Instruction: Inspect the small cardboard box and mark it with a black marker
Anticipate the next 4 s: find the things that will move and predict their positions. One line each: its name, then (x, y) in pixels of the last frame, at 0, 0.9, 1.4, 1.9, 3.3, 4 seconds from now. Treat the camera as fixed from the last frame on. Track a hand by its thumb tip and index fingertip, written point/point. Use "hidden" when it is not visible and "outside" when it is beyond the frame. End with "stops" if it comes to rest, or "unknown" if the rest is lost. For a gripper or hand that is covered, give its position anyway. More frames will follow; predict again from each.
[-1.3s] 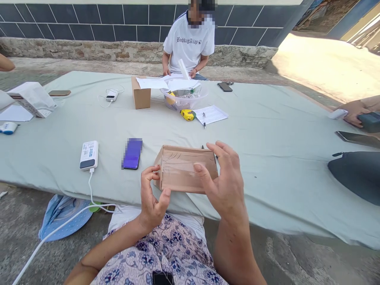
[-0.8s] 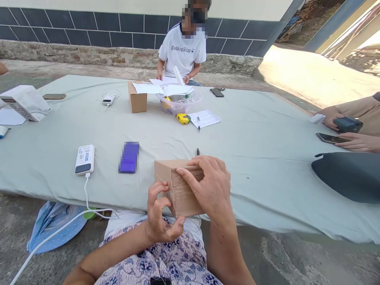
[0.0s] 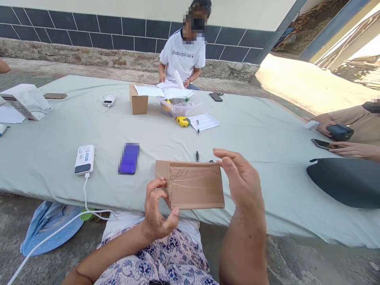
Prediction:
small taped cardboard box: (192, 184) (193, 182) (191, 183) (191, 183) (193, 176) (183, 156)
black marker: (198, 157) (218, 159) (226, 182) (222, 187) hidden hidden
left hand: (175, 207)/(167, 199) (173, 202)/(173, 184) (173, 202)/(172, 184) (173, 203)/(173, 184) (174, 195)/(173, 176) (140, 163)/(135, 152)
right hand: (217, 156)/(209, 152) (219, 172)/(215, 170) (223, 192)/(221, 177) (226, 191)/(219, 181) (223, 170)/(210, 165) (197, 164)/(198, 155)

